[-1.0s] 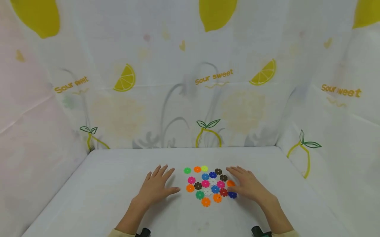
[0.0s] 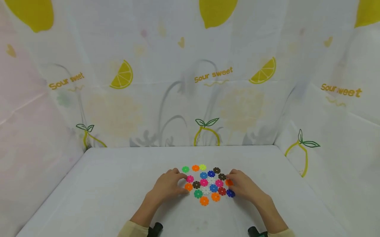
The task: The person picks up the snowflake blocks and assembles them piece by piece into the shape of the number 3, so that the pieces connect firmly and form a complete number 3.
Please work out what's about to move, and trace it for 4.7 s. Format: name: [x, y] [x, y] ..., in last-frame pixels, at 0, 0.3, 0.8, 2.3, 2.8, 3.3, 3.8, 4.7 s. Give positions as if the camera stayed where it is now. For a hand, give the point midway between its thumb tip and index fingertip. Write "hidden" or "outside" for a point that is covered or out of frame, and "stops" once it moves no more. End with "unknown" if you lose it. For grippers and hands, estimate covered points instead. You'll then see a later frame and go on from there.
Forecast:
orange snowflake block: [188, 187] [188, 187] [188, 187] [187, 185] [187, 180] [189, 175] [192, 174] [195, 174]
orange snowflake block: [229, 182] [229, 182] [228, 184] [226, 183] [218, 175] [208, 171] [202, 173] [199, 173]
left hand: [184, 188] [185, 189] [185, 190] [183, 186] [183, 180] [184, 175] [187, 173] [189, 173]
right hand: [224, 185] [224, 186] [225, 185] [224, 182] [217, 176] [207, 172] [200, 174] [199, 176]

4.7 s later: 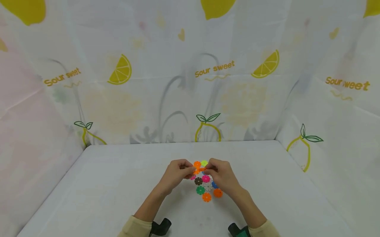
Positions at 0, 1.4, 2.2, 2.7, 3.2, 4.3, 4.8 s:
light blue snowflake block: [215, 185] [215, 185] [215, 185] [215, 185] [215, 183] [215, 168] [212, 166]
right hand: [201, 173] [200, 171] [207, 177] [211, 184] [211, 185] [211, 171] [209, 166]

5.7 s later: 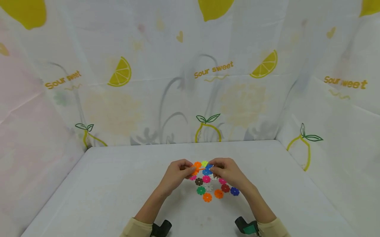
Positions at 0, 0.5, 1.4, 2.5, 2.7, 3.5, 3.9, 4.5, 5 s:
orange snowflake block: [195, 172] [197, 174] [196, 172] [194, 180] [194, 181] [186, 182] [183, 180] stops
orange snowflake block: [201, 169] [202, 171] [201, 169] [200, 175] [199, 175] [192, 177] [188, 176] stops
light blue snowflake block: [210, 168] [207, 170] [207, 165] [205, 169] [205, 170] [197, 172] [193, 170] stops
white snowflake block: [209, 188] [209, 188] [209, 188] [209, 188] [209, 188] [209, 188] [209, 188] [209, 187] [205, 177]
left hand: [192, 169] [193, 171] [193, 170] [200, 171] [199, 171] [192, 172] [188, 171] stops
right hand: [206, 169] [205, 171] [206, 167] [204, 169] [205, 170] [203, 184] [204, 188] [206, 186] [204, 180]

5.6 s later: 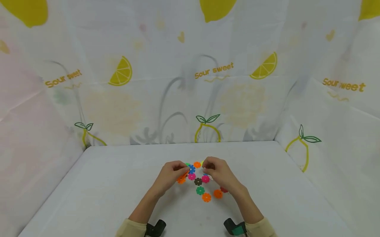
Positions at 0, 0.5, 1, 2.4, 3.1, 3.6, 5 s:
right hand: [199, 170] [198, 171] [197, 173] [197, 174] [197, 174] [196, 174] [201, 181]

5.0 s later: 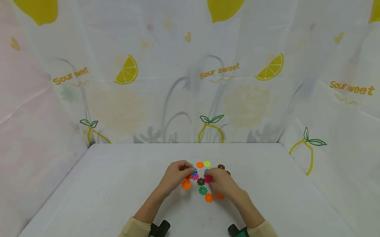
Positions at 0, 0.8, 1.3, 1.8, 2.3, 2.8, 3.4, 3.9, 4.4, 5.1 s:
pink snowflake block: [208, 178] [210, 183] [210, 185] [209, 181] [210, 177] [210, 171] [208, 170] stops
right hand: [204, 182] [205, 184] [208, 184] [207, 181] [207, 176] [207, 171] [205, 169] stops

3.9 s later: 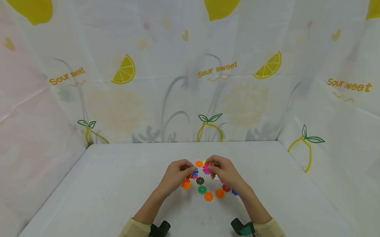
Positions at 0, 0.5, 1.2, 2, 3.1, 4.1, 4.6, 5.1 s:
orange snowflake block: [186, 184] [185, 184] [184, 184] [183, 184] [191, 190] [187, 193] stops
orange snowflake block: [189, 178] [188, 178] [188, 178] [187, 178] [192, 183] [187, 186] stops
light blue snowflake block: [195, 173] [194, 173] [193, 173] [193, 174] [194, 177] [188, 179] stops
pink snowflake block: [207, 169] [206, 168] [205, 168] [204, 170] [203, 167] [198, 168] stops
right hand: [204, 167] [202, 168] [202, 168] [201, 169] [201, 166] [203, 169] [211, 175] [217, 178]

